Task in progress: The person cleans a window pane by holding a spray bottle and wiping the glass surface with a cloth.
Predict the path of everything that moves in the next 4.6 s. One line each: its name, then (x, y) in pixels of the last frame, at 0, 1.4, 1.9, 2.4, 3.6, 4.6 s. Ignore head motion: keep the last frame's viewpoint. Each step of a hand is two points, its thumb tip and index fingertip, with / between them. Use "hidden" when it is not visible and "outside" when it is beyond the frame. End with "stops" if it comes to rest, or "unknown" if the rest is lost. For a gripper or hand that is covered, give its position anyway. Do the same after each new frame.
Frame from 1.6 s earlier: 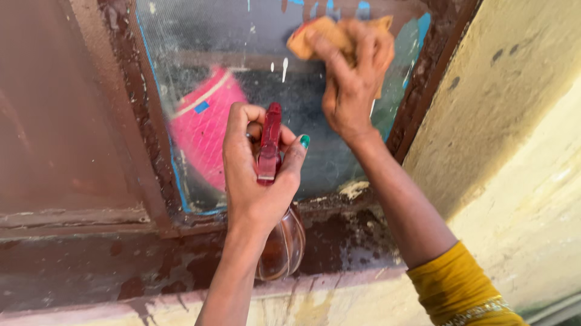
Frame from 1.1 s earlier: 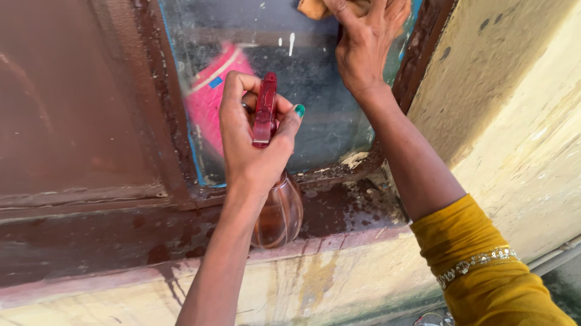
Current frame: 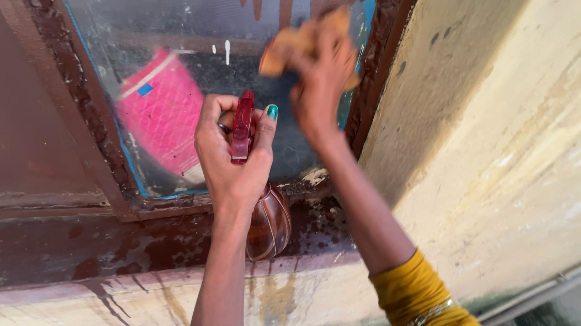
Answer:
spray bottle with red nozzle: (241, 155) (273, 146) (261, 163) (257, 168) (148, 199) (21, 209)
orange cloth: (307, 47) (330, 59) (328, 64) (319, 31) (248, 13) outside
left hand: (270, 112)/(249, 113) (301, 113)/(285, 103) (289, 127)/(273, 116) (283, 130)/(268, 124) (184, 154)/(155, 141) (78, 158)/(42, 146)
right hand: (309, 78)/(281, 46) (330, 82)/(308, 56) (328, 81)/(307, 58) (311, 44)/(290, 24) (240, 43)/(210, 10) (84, 9)/outside

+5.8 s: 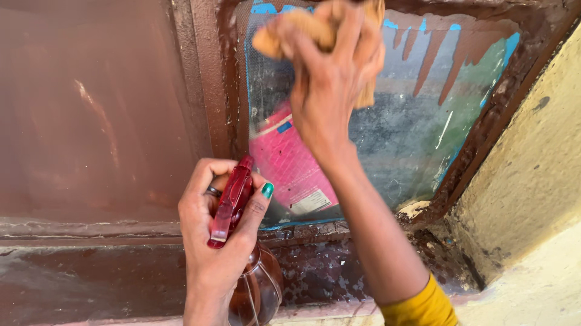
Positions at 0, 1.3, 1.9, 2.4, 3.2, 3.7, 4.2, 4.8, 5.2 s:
spray bottle with red nozzle: (221, 235) (306, 223) (376, 198) (422, 187) (425, 192) (466, 207) (478, 200) (449, 210) (420, 225)
orange cloth: (320, 34) (371, 66) (429, 72) (452, 90) (445, 122) (437, 142) (440, 138) (424, 139) (395, 126)
left hand: (268, 189)/(248, 179) (346, 188)/(330, 178) (410, 168)/(397, 159) (452, 164)/(441, 152) (449, 170)/(438, 159) (476, 176)/(467, 166) (491, 170)/(482, 159) (455, 169)/(447, 157) (425, 179)/(413, 168)
right hand: (295, 52)/(285, 33) (370, 85)/(343, 74) (418, 112)/(398, 87) (447, 119)/(427, 101) (439, 142)/(426, 124) (408, 151)/(417, 141) (413, 146)/(425, 134) (395, 158)/(405, 144) (372, 158)/(374, 143)

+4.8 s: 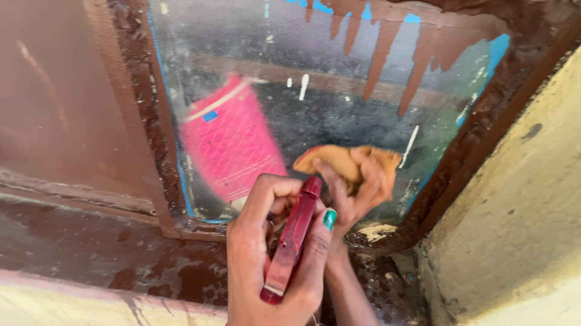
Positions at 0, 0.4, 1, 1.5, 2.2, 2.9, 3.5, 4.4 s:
spray bottle with red nozzle: (277, 281) (226, 292) (145, 291) (91, 275) (42, 254) (56, 257) (103, 236) (211, 238)
orange cloth: (347, 163) (296, 139) (254, 139) (205, 139) (189, 147) (215, 191) (245, 191) (331, 158)
left hand: (321, 219)/(308, 199) (273, 224)/(254, 205) (199, 226)/(179, 211) (151, 215)/(132, 202) (109, 207)/(88, 194) (118, 218)/(105, 200) (165, 201)/(152, 186) (263, 195)/(249, 188)
right hand: (306, 180)/(317, 166) (255, 177)/(264, 158) (240, 163)/(223, 149) (168, 164)/(171, 155) (169, 161)/(157, 153) (178, 204)/(195, 187) (212, 216)/(210, 207) (322, 180)/(304, 168)

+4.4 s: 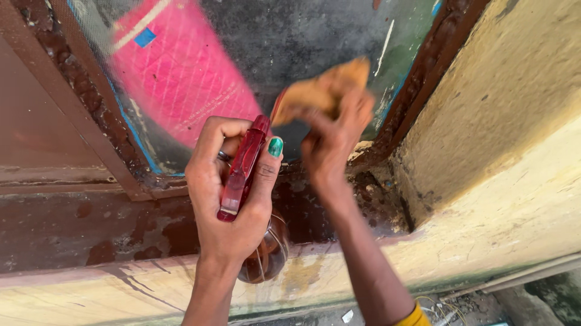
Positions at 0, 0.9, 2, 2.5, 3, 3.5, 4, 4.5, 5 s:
spray bottle with red nozzle: (231, 203) (342, 204) (371, 196) (375, 177) (372, 172) (360, 180) (380, 187) (354, 195) (319, 213)
orange cloth: (321, 92) (383, 89) (393, 26) (392, 3) (397, 6) (399, 8) outside (381, 24) (369, 16)
left hand: (277, 142)/(259, 138) (376, 157)/(364, 146) (396, 145)/(389, 128) (406, 117)/(398, 103) (411, 111)/(406, 95) (400, 119)/(390, 104) (416, 120)/(408, 105) (388, 124)/(376, 107) (358, 131)/(339, 119)
right hand: (315, 118)/(295, 108) (369, 122)/(354, 104) (377, 65)/(362, 50) (380, 29)/(353, 27) (370, 30)/(356, 33) (382, 8)/(368, 20) outside (367, 45)/(349, 54) (351, 35)/(329, 25)

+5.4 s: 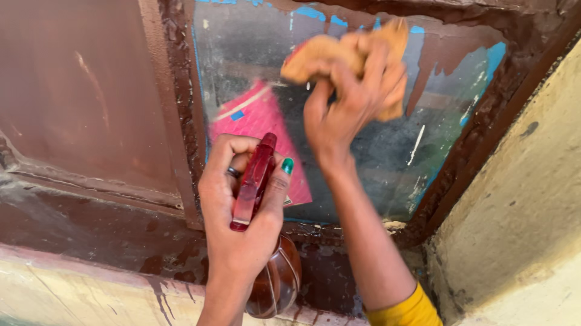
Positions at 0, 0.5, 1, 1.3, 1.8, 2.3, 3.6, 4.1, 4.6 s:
spray bottle with red nozzle: (242, 215) (189, 231) (137, 227) (99, 209) (88, 190) (117, 200) (230, 207) (269, 218) (282, 223)
orange cloth: (347, 60) (303, 48) (256, 15) (219, 73) (206, 92) (257, 91) (352, 97) (391, 48) (416, 36)
left hand: (282, 171)/(266, 159) (235, 172)/(216, 167) (186, 169)/(167, 163) (146, 155)/(124, 145) (137, 142)/(113, 128) (162, 158)/(144, 145) (272, 172)/(260, 158) (312, 183)/(302, 172) (321, 187)/(312, 171)
right hand: (323, 74)/(311, 77) (276, 66)/(263, 67) (235, 42)/(224, 25) (200, 94)/(182, 62) (193, 108)/(173, 91) (245, 119)/(223, 98) (352, 117)/(331, 100) (393, 74)/(364, 55) (411, 70)/(393, 39)

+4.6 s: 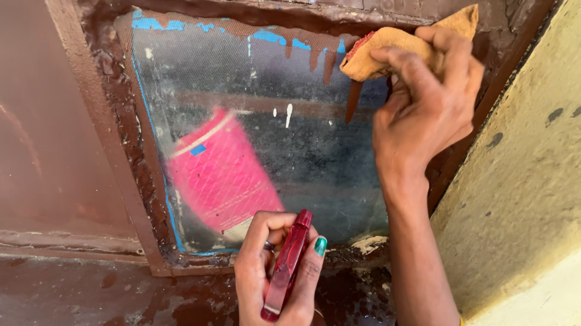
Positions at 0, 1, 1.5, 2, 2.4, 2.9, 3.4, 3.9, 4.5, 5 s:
spray bottle with red nozzle: (275, 299) (311, 315) (294, 317) (297, 322) (256, 322) outside outside (101, 313) (166, 303) (213, 298)
orange cloth: (410, 50) (393, 143) (372, 170) (336, 184) (319, 166) (271, 157) (194, 154) (208, 163) (269, 147) (311, 137)
left hand: (317, 242)/(304, 222) (350, 250)/(334, 236) (330, 258)/(313, 237) (329, 263)/(308, 244) (289, 256)/(270, 238) (219, 264)/(199, 245) (156, 262)/(127, 237) (156, 247)/(135, 230) (212, 255)/(198, 235) (256, 251)/(243, 231)
right hand: (405, 88)/(384, 54) (396, 165)/(375, 140) (377, 191)/(353, 171) (311, 204)/(312, 188) (313, 180)/(287, 169) (260, 180)/(232, 165) (180, 184)/(150, 166) (186, 195)/(166, 183) (262, 170)/(233, 162) (283, 159)/(279, 153)

